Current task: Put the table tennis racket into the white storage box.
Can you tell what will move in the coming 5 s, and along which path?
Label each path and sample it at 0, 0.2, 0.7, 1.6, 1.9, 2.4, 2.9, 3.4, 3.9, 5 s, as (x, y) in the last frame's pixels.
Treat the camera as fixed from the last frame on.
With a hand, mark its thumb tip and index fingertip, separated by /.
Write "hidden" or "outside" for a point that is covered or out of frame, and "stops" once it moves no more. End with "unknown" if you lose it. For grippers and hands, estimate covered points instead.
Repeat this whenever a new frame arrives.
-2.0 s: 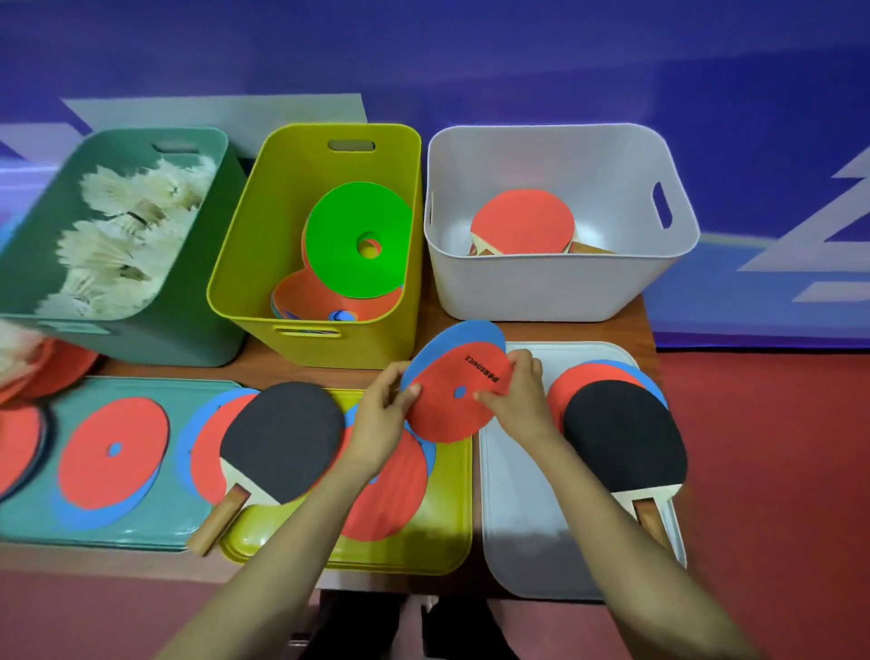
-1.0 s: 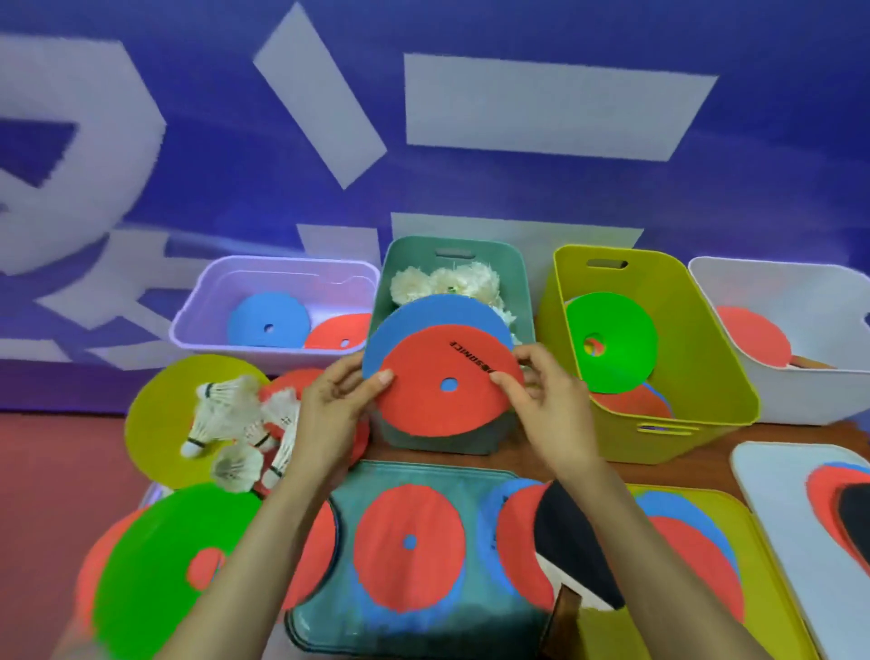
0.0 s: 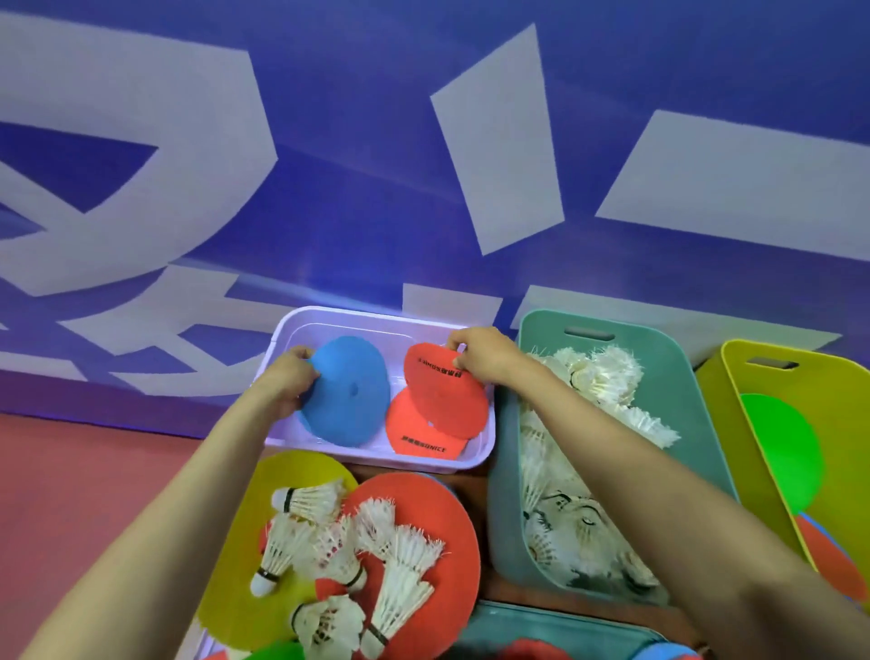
red flat marker disc: (446, 389) (425, 396) (430, 412) (449, 437) stops
blue flat marker disc: (348, 389) (343, 398) (340, 397) (355, 424) stops
red flat marker disc: (533, 650) (533, 650) (533, 650) (533, 650) (533, 650) outside outside (536, 628) (461, 459) (433, 388)
blue flat marker disc: outside outside outside outside outside outside outside outside (502, 584) (345, 380)
left hand: (312, 377)/(325, 365) (307, 377)/(312, 375) (359, 406)/(349, 384) outside/(550, 629) outside outside outside (482, 641)/(480, 598) (405, 467)/(389, 435) (294, 352)/(323, 328)
right hand: (459, 361)/(448, 359) (446, 364)/(437, 364) (441, 404)/(442, 370) outside/(625, 629) outside outside outside outside/(611, 626) (565, 490)/(530, 430) (462, 350)/(451, 342)

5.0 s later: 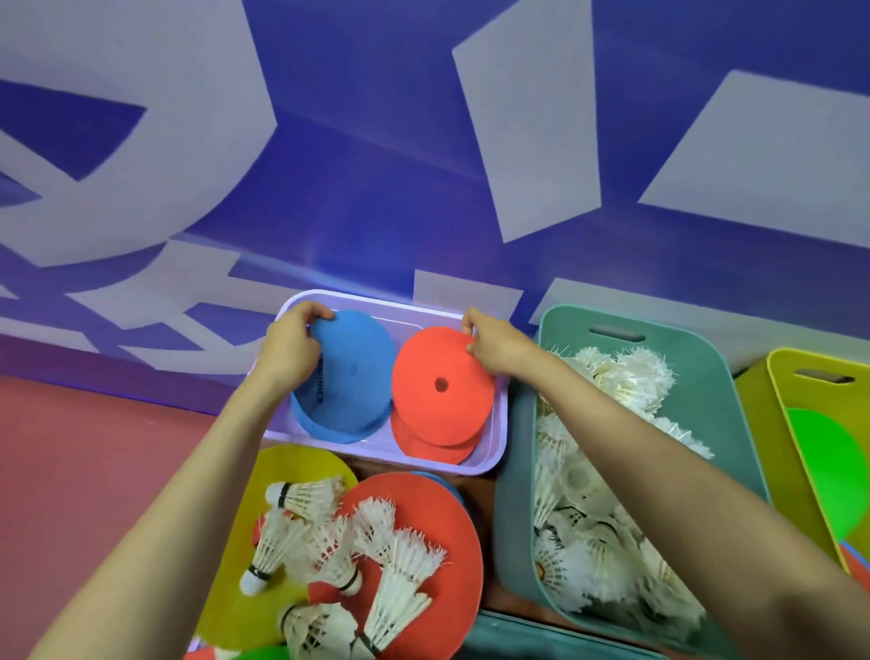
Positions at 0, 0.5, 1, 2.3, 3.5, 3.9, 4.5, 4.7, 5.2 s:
red flat marker disc: (442, 385) (448, 409) (442, 405) (449, 435) stops
blue flat marker disc: (348, 372) (350, 393) (347, 389) (362, 386) stops
red flat marker disc: outside outside outside outside outside outside outside outside (490, 434)
blue flat marker disc: hidden hidden hidden hidden outside outside outside (834, 586) (411, 328)
left hand: (295, 340)/(328, 315) (330, 365)/(338, 344) (366, 400)/(362, 376) outside outside outside outside (702, 639)/(709, 615) (380, 391)/(384, 416)
right hand: (475, 345)/(465, 336) (463, 356)/(448, 357) (453, 369)/(419, 348) outside outside outside outside (860, 644)/outside (551, 411)/(563, 382)

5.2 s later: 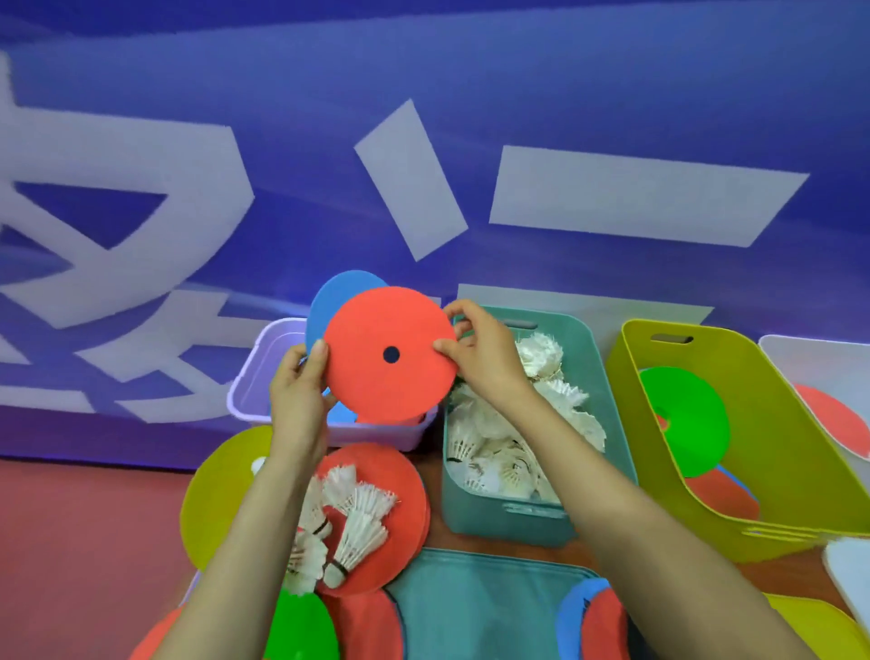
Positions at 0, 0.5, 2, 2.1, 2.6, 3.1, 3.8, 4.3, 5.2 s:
red flat marker disc: (391, 354) (388, 375) (433, 412) (433, 412) hidden hidden hidden hidden hidden
blue flat marker disc: (339, 297) (318, 378) (325, 389) (325, 389) (325, 389) (325, 389) hidden hidden hidden
black table tennis racket: (638, 644) (638, 644) (638, 644) (638, 644) (664, 645) (658, 643) outside outside outside
left hand: (324, 343)/(327, 355) (286, 356)/(300, 343) (612, 473)/(617, 448) (650, 504)/(655, 479) outside outside outside outside outside
right hand: (436, 345)/(440, 325) (406, 345)/(395, 341) (664, 464)/(651, 430) (711, 496)/(693, 463) outside/(737, 615) outside/(732, 639) outside outside outside

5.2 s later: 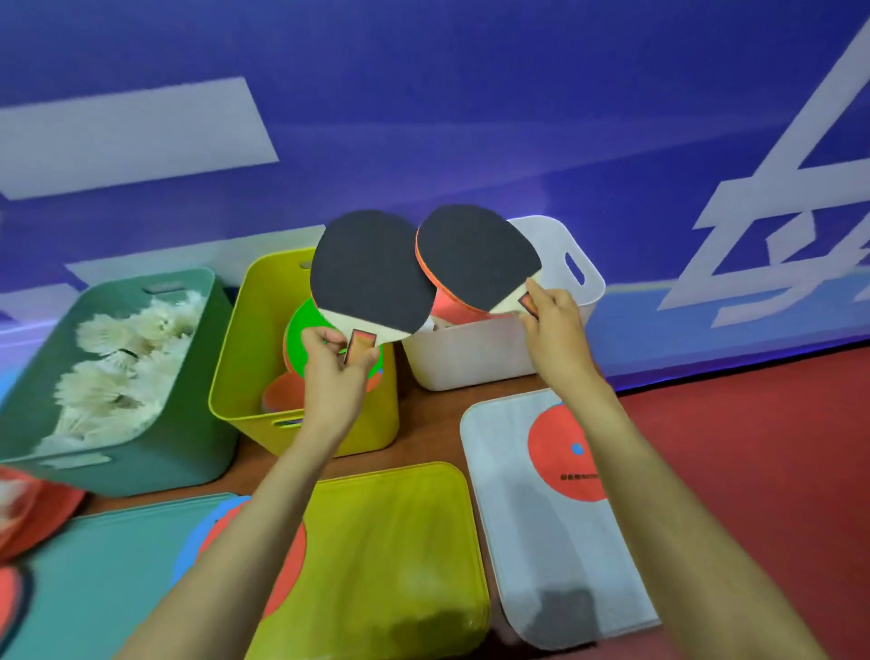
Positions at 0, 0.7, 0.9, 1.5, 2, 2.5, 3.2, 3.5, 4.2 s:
red flat marker disc: (574, 450) (574, 450) (574, 450) (574, 450) (574, 450) (574, 450) (575, 447) (576, 448) (446, 441)
blue flat marker disc: (600, 410) (600, 410) (600, 410) (600, 410) (600, 410) (600, 410) (596, 404) (597, 403) (444, 397)
black table tennis racket: (371, 276) (424, 250) (448, 258) (471, 289) (471, 297) (470, 289) stops
black table tennis racket: (478, 260) (478, 298) (487, 317) (517, 307) (516, 307) (523, 303) stops
left hand: (374, 347)/(342, 339) (405, 291)/(383, 270) (428, 289)/(407, 270) (455, 320)/(442, 299) (458, 319)/(445, 302) (460, 300)/(455, 264) (539, 455)/(513, 433) (541, 451)/(521, 436) (420, 459)/(411, 430)
right hand: (530, 311)/(531, 276) (516, 293)/(506, 276) (517, 311)/(518, 296) (527, 313)/(528, 299) (530, 312)/(529, 302) (498, 301)/(493, 267) (579, 450)/(617, 424) (588, 452)/(614, 420) (476, 416)/(459, 399)

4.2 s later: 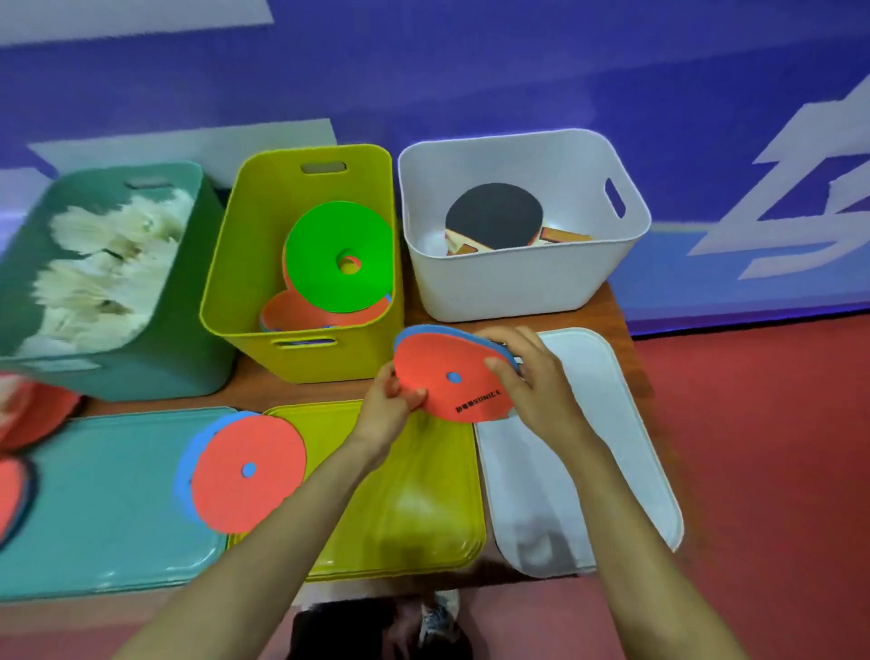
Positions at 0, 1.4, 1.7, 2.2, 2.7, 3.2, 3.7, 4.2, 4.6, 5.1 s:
red flat marker disc: (454, 378) outside outside (35, 294) (54, 297) (1, 302) stops
blue flat marker disc: (455, 332) outside outside outside outside outside stops
red flat marker disc: (247, 471) (247, 471) (247, 471) (247, 471) (247, 471) (247, 471) (247, 471) (258, 469) (256, 472) (89, 402)
blue flat marker disc: (186, 465) (186, 465) (186, 465) (186, 465) (186, 465) (186, 465) (186, 465) (196, 442) (189, 451) outside
left hand: (424, 394)/(416, 364) outside outside outside outside outside (77, 380)/(90, 358) (190, 489)/(182, 458) (188, 476)/(174, 462) outside
right hand: (491, 356)/(474, 336) outside outside (34, 242)/(40, 252) (36, 246)/(46, 243) outside (117, 374)/(120, 333) (257, 482)/(294, 424) (272, 450)/(280, 432) (108, 385)/(103, 383)

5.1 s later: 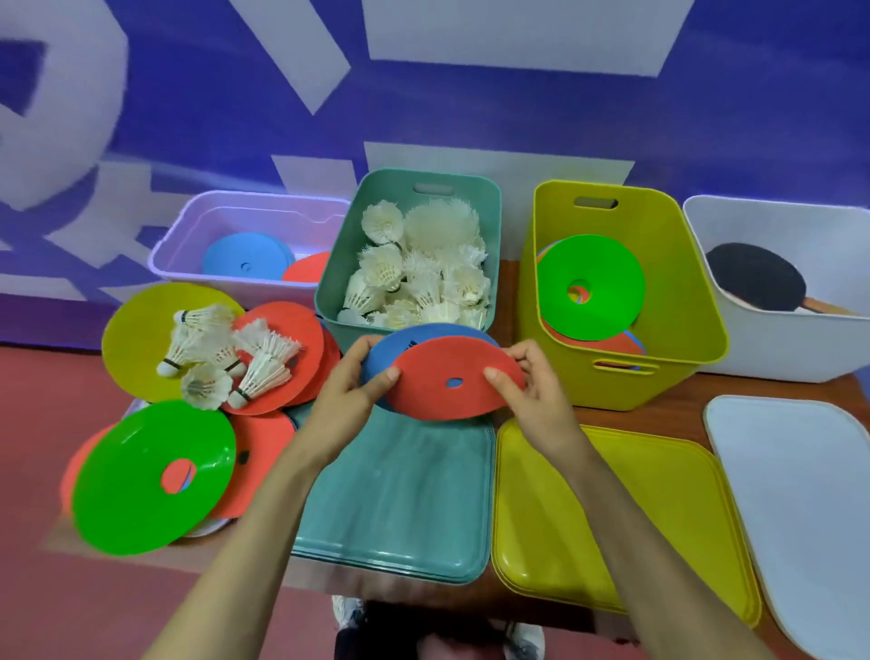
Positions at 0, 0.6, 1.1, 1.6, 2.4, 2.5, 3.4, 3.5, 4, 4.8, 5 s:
red flat marker disc: (454, 380) (303, 245) (239, 199) (312, 255) (307, 268) stops
blue flat marker disc: (390, 352) (229, 200) (181, 195) (227, 260) (236, 261) stops
white feather shuttlecock: (207, 385) (207, 385) (207, 385) (207, 385) (207, 385) (207, 385) (207, 377) (206, 378) (217, 385) (231, 294) (313, 257)
nested white feather shuttlecocks: (264, 372) (264, 372) (264, 372) (264, 372) (264, 372) (264, 372) (259, 373) (255, 366) (264, 369) (294, 277) (384, 239)
left hand: (402, 368)/(404, 349) (248, 244)/(217, 194) (170, 182)/(178, 172) (188, 222)/(208, 217) (246, 244)/(250, 229) (235, 243)/(241, 227) (185, 376)/(190, 362) (186, 374)/(190, 362) (200, 392)/(201, 373) (218, 307)/(197, 289) (288, 266)/(299, 246)
right hand: (485, 368)/(495, 367) (310, 218)/(318, 213) (258, 162)/(256, 159) (316, 210)/(315, 210) (307, 247)/(305, 231) (288, 249)/(287, 226) (267, 377)/(265, 352) (270, 368)/(265, 356) (263, 381)/(269, 345) (296, 283)/(300, 239) (385, 245)/(402, 200)

